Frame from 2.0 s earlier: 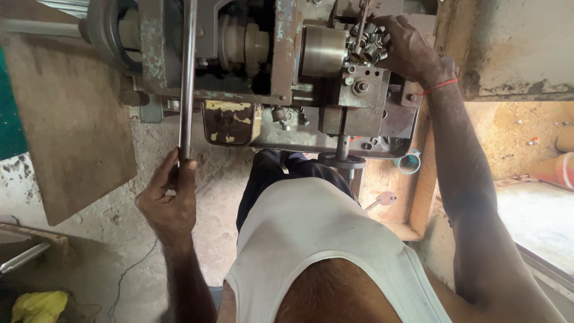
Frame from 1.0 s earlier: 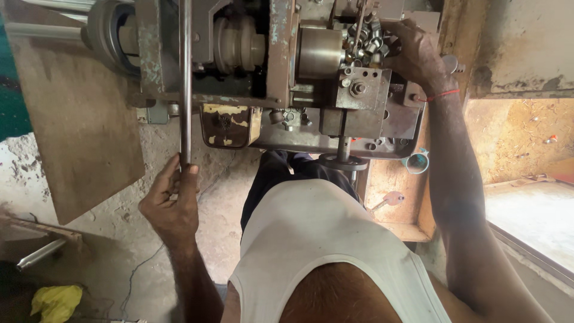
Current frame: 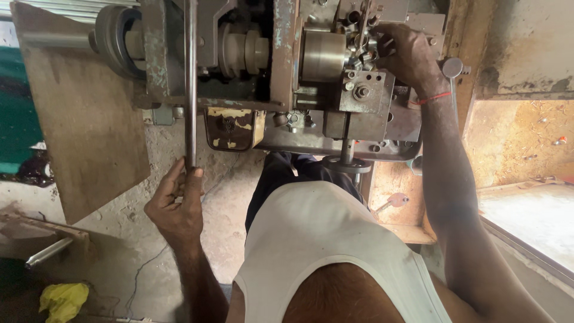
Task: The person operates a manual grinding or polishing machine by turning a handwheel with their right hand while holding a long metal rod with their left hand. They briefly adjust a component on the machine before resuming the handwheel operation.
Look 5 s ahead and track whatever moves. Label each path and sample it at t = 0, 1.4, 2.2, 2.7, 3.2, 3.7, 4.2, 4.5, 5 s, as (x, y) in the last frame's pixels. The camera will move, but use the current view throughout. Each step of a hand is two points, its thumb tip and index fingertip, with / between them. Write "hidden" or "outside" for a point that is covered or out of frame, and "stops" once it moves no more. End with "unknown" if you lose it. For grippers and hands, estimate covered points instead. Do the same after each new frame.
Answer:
bunch of small metal rings: (364, 45) (350, 42) hidden hidden hidden hidden hidden hidden hidden
right hand: (376, 62)/(373, 31) (363, 45)/(355, 37) (358, 48)/(360, 52) (383, 29)/(370, 25) (398, 112)/(395, 100) (387, 124)/(384, 115) (397, 104)/(400, 96) (397, 90)/(395, 86) (389, 74)/(400, 52)

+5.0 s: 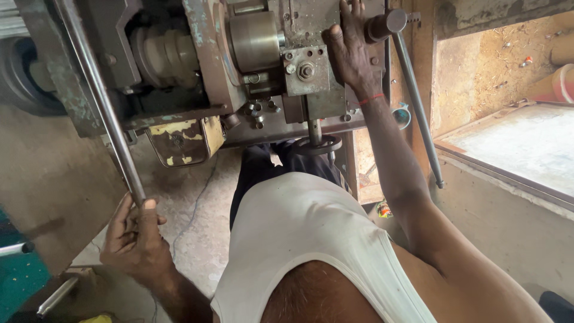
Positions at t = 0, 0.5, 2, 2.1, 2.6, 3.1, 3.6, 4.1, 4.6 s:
long steel lever rod: (103, 101) (96, 105) (123, 124) (127, 124) (129, 135) (118, 134) (132, 121) (107, 134) (102, 138)
left hand: (150, 202)/(132, 193) (147, 206)/(130, 196) (154, 192)/(136, 183) (157, 193)/(138, 183) (162, 201)/(143, 188) (159, 201)/(141, 185) (182, 206)/(157, 171) (175, 236)/(165, 173) (157, 255)/(170, 179)
right hand: (335, 32)/(344, 3) (337, 60)/(341, 48) (260, 90)/(256, 73) (263, 85)/(258, 73) (273, 61)/(274, 54) (288, 70)/(285, 58) (299, 164)/(297, 154) (321, 149)/(321, 137) (325, 137)/(325, 123)

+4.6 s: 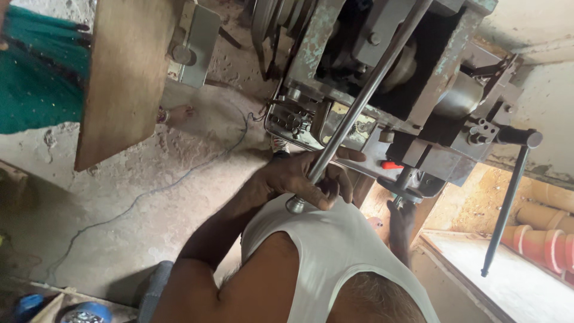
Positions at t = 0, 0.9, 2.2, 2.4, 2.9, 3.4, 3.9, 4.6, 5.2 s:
long steel lever rod: (362, 99) (353, 97) (171, 155) (165, 146) (180, 100) (186, 51) (185, 47) stops
black metal handwheel: (400, 190) hidden (360, 202) (359, 204) (370, 210) (356, 220) (364, 217) (373, 215) (369, 218)
left hand: (323, 211)/(361, 160) (304, 164)/(297, 153) (83, 312)/(87, 292) (68, 306)/(70, 282) (103, 221)/(71, 219) (30, 133)/(33, 111) (19, 123)/(27, 110) (13, 120)/(23, 111) (9, 122)/(16, 109)
right hand: (393, 198)/(395, 188) (346, 181)/(340, 172) (328, 198)/(331, 198) (327, 200)/(329, 202) (329, 216)/(324, 213) (322, 227)/(324, 212) (328, 222)/(323, 219) (381, 232)/(352, 229) (381, 231)/(352, 234)

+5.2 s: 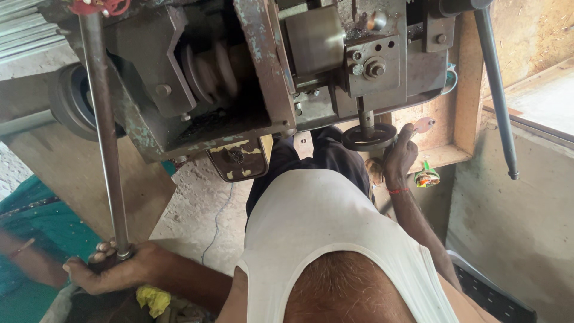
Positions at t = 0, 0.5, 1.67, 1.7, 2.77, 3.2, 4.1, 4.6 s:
left hand: (70, 274)/(73, 260) (76, 278)/(70, 261) (67, 274)/(62, 264) (73, 272)/(65, 264) (80, 274)/(68, 261) (96, 258)/(73, 262) (72, 278)/(67, 261) (67, 274)/(68, 260)
right hand: (412, 126)/(386, 143) (369, 141)/(365, 140) (350, 154)/(349, 150) (357, 151)/(353, 149) (345, 147)/(347, 138) (349, 150)/(347, 142) (371, 143)/(360, 153) (409, 126)/(382, 138)

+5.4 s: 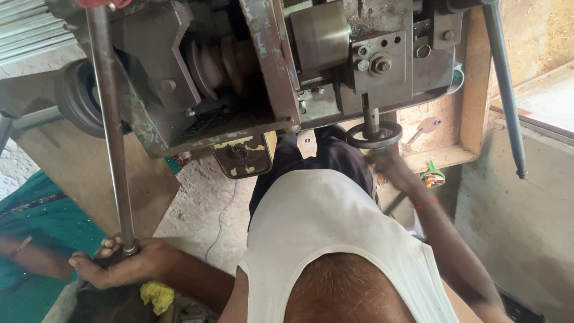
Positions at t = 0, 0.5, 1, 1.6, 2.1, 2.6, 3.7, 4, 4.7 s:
left hand: (87, 271)/(74, 255) (118, 246)/(93, 258) (79, 272)/(73, 254) (79, 270)/(74, 251) (81, 269)/(76, 252) (82, 274)/(75, 257) (78, 269)/(75, 251) (84, 268)/(78, 251) (84, 267)/(76, 252)
right hand: (371, 153)/(364, 154) (351, 145)/(349, 141) (382, 138)/(377, 133) (415, 124)/(387, 125) (399, 133)/(380, 147) (381, 152)/(372, 152) (393, 134)/(377, 135) (417, 123)/(388, 133) (355, 143)/(357, 137)

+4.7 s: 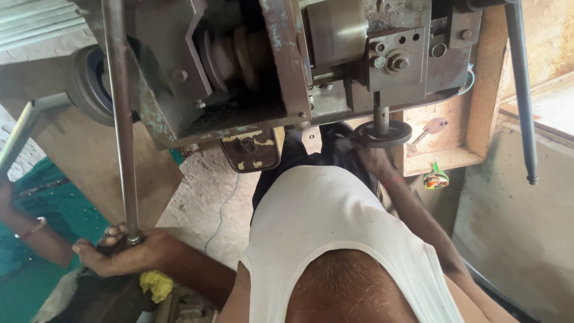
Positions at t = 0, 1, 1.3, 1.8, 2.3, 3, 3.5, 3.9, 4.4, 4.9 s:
left hand: (88, 258)/(80, 243) (99, 253)/(80, 247) (84, 262)/(81, 244) (98, 254)/(83, 245) (90, 260)/(82, 241) (113, 245)/(94, 244) (93, 259)/(80, 246) (93, 255)/(79, 245) (93, 261)/(81, 247) (95, 253)/(80, 244)
right hand: (361, 142)/(363, 135) (392, 147)/(387, 143) (376, 144)/(366, 146) (424, 126)/(393, 135) (362, 140)/(362, 138) (378, 150)/(373, 134) (374, 141)/(372, 132) (421, 129)/(393, 129) (423, 126)/(394, 139) (387, 140)/(385, 135)

